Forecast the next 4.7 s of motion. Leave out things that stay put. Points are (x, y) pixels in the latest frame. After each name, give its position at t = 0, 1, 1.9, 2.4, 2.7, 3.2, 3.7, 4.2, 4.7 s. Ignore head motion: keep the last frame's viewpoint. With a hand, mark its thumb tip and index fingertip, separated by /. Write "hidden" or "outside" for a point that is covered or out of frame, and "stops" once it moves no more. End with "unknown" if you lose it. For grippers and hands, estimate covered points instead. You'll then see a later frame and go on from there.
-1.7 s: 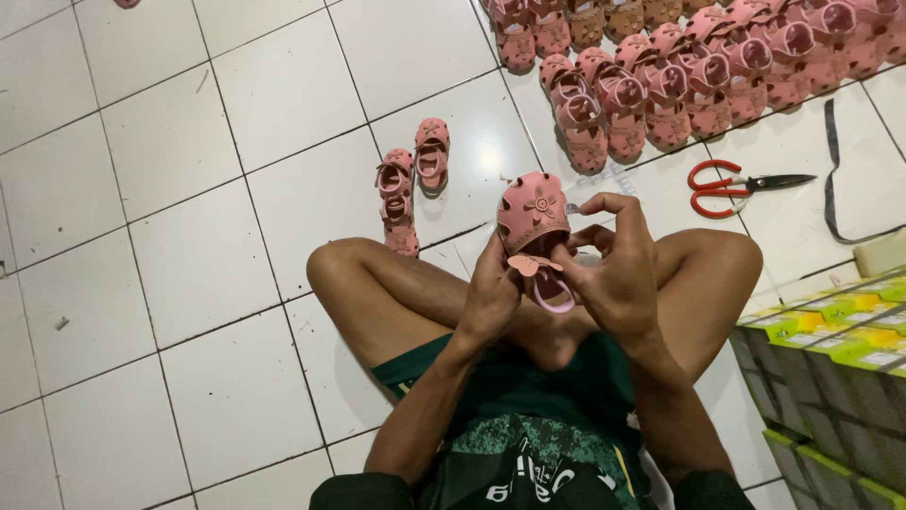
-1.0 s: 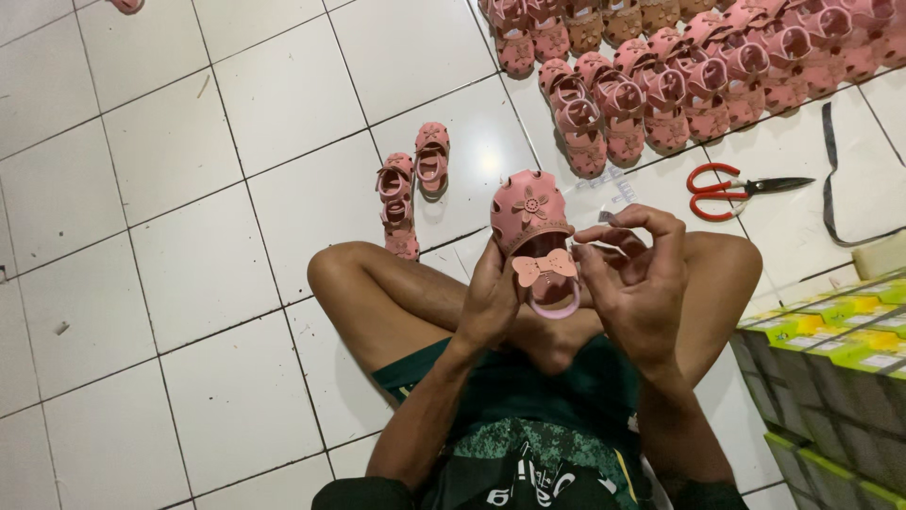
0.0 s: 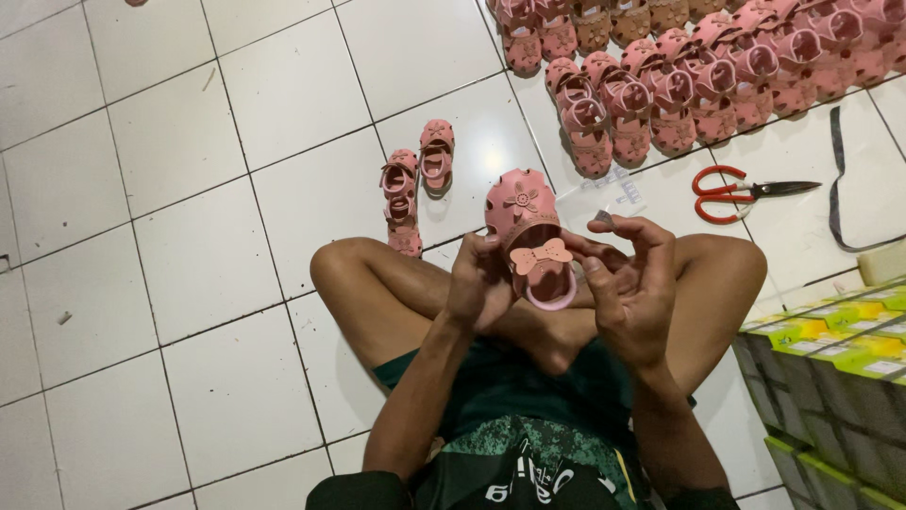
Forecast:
pink toddler sandal with bow: (531, 238) (520, 219) (540, 104) (531, 101) stops
pink toddler sandal with bow: (437, 156) (437, 156) (437, 156) (437, 156) (436, 152) (457, 154) (500, 195) (544, 190) (518, 204)
left hand: (493, 231)/(523, 240) (501, 215)/(516, 222) (522, 110)/(509, 107) (501, 145)/(489, 134) (446, 159)/(432, 144) (441, 171)/(433, 159) (466, 211)/(508, 200) (502, 229)/(497, 187) (489, 213)/(510, 192)
right hand: (590, 259)/(618, 219) (625, 233)/(638, 217) (595, 229)/(599, 214) (594, 225)/(601, 209) (578, 225)/(589, 203) (518, 171)/(530, 144) (525, 233)/(560, 181) (556, 216)/(589, 163) (600, 216)/(593, 193)

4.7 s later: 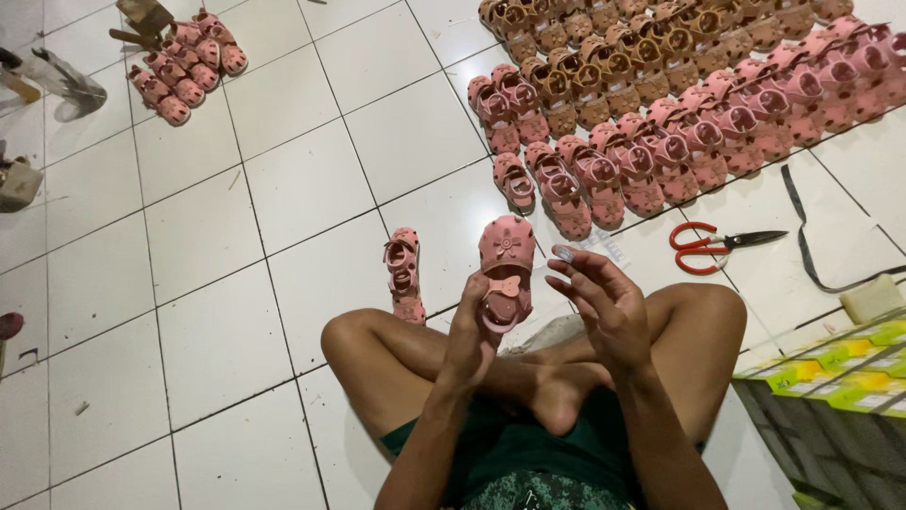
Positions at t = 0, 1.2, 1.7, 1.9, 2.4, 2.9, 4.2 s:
left hand: (481, 281)/(499, 262) (516, 308)/(499, 262) (512, 288)/(509, 262) (517, 298)/(512, 273) (520, 304)/(504, 269) (515, 298)/(509, 270) (506, 299)/(509, 278)
right hand: (579, 277)/(571, 257) (538, 291)/(531, 292) (535, 295)/(530, 294) stops

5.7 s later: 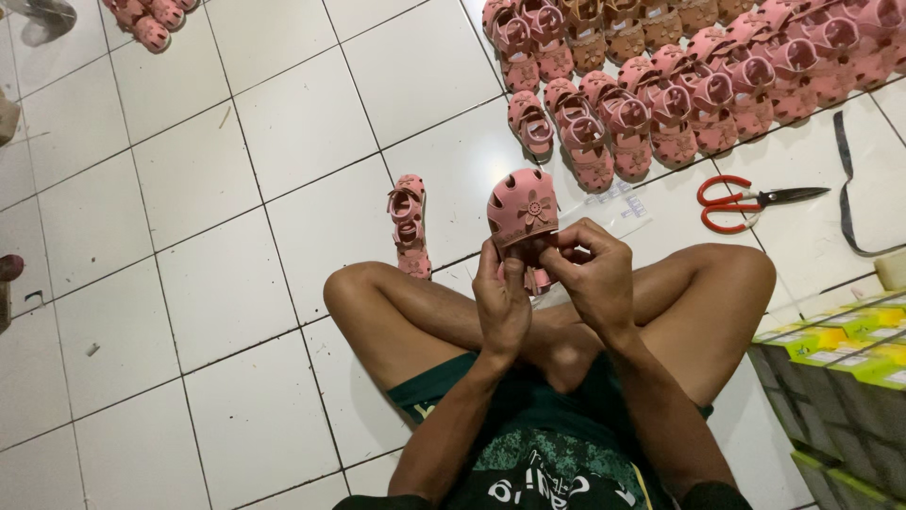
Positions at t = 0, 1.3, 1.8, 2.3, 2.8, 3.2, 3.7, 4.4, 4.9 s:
pink toddler sandal with bow: (524, 229) (527, 231) (518, 243) (519, 243) (521, 256) (538, 263) (511, 235) (575, 194) (555, 166)
left hand: (515, 252)/(521, 238) (508, 246)/(523, 229) (508, 243)/(521, 232) (495, 253)/(510, 231) (469, 232)/(532, 221) (488, 232)/(547, 234) (464, 211)/(531, 227) (503, 223)/(509, 236) (514, 230)/(516, 249)
right hand: (544, 247)/(545, 248) (582, 230)/(560, 237) (566, 241)/(543, 244) (571, 248)/(552, 247) (553, 263)/(560, 218) (551, 274)/(545, 237) (572, 215)/(557, 199) (601, 205)/(596, 201) (571, 185)/(578, 184)

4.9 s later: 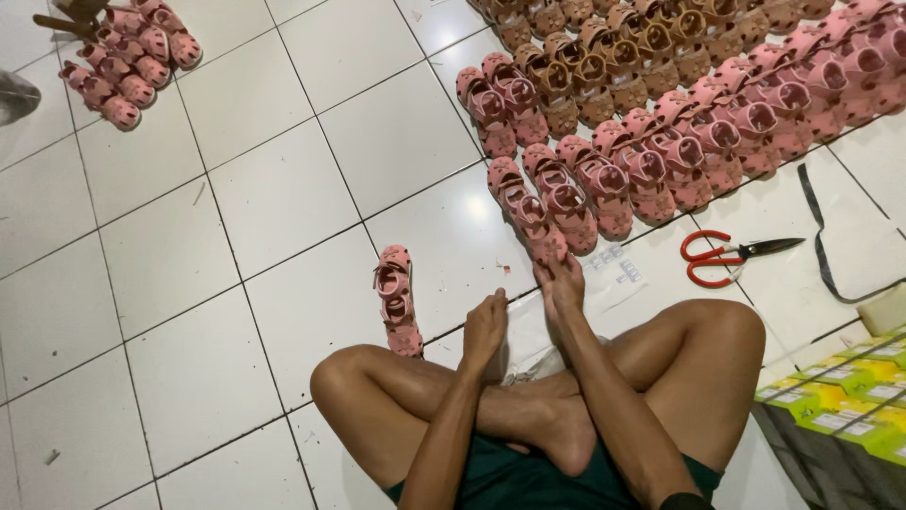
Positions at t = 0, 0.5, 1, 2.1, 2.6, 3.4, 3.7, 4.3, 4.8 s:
pink toddler sandal with bow: (610, 203) (610, 203) (610, 203) (642, 210) (670, 306) (643, 312) (618, 305) (606, 322) (603, 355)
left hand: (501, 292)/(504, 309) (510, 303)/(506, 302) (487, 309)/(483, 306) (487, 318)/(483, 312) (587, 327)/(619, 317) (579, 345)/(605, 319) (561, 332)/(578, 300) (583, 336)/(585, 307) (585, 350)/(593, 329)
right hand: (554, 244)/(560, 240) (536, 263)/(546, 258) (532, 297)/(534, 299) (632, 223)/(655, 203) (706, 278)/(660, 229) (683, 247)/(638, 216) (665, 256)/(639, 230) (652, 281)/(634, 259) (647, 328)/(644, 291)

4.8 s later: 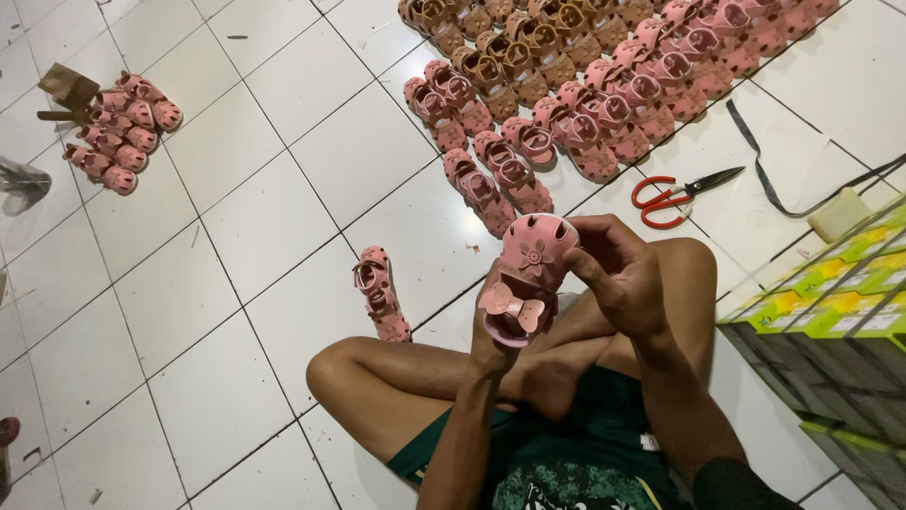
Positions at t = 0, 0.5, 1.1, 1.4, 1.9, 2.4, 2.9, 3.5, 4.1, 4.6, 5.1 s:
pink toddler sandal with bow: (527, 279) (524, 256) (583, 190) (578, 176) (557, 172) stops
nested pair of pink sandals: (382, 295) (382, 295) (382, 295) (382, 295) (382, 295) (382, 295) (387, 282) (425, 300) (431, 284) (424, 279) (388, 293)
left hand: (531, 291)/(537, 273) (506, 268)/(526, 269) (459, 302)/(461, 291) (466, 305)/(468, 295) (479, 312)/(474, 300) (428, 293)/(423, 283) (373, 275)/(367, 254) (447, 320)/(443, 290) (459, 306)/(458, 280) (449, 303)/(452, 283) (373, 287)/(376, 273)
right hand: (570, 254)/(567, 225) (565, 232)/(557, 209) (603, 203)/(614, 199) (590, 186)/(607, 183) (571, 184)/(583, 184) (543, 218)/(549, 226) (519, 289)/(525, 285) (506, 292)/(509, 284) (500, 295)/(504, 287) (498, 295)/(502, 287) (526, 305)/(529, 292)

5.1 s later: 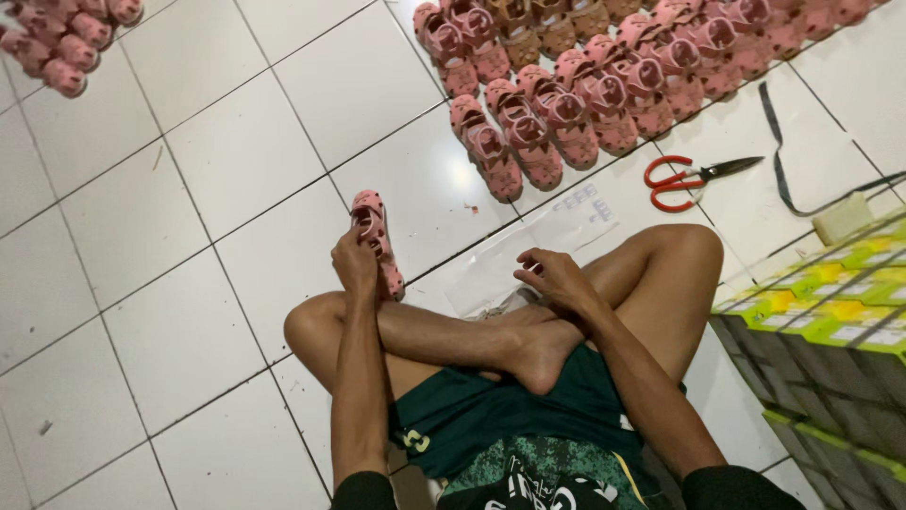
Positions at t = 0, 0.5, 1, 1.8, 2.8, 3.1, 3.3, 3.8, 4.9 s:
clear plastic sticker sheet: (532, 248) (532, 248) (555, 240) (550, 236) (535, 234) (543, 243) (541, 245) (536, 248) (551, 233)
left hand: (360, 236)/(364, 222) (544, 228)/(537, 204) (558, 227)/(548, 208) (523, 240)/(528, 219) (526, 239)/(524, 221) (530, 244)/(529, 224) (532, 248)/(528, 228) (528, 239)/(531, 231) (538, 214)/(534, 217)
right hand: (520, 272)/(523, 259) (618, 207)/(630, 190) (612, 202)/(631, 185) (534, 251)/(539, 228) (531, 247)/(546, 224) (540, 240)/(567, 211) (539, 243)/(553, 220) (542, 238)/(579, 194) (573, 229)/(614, 187)

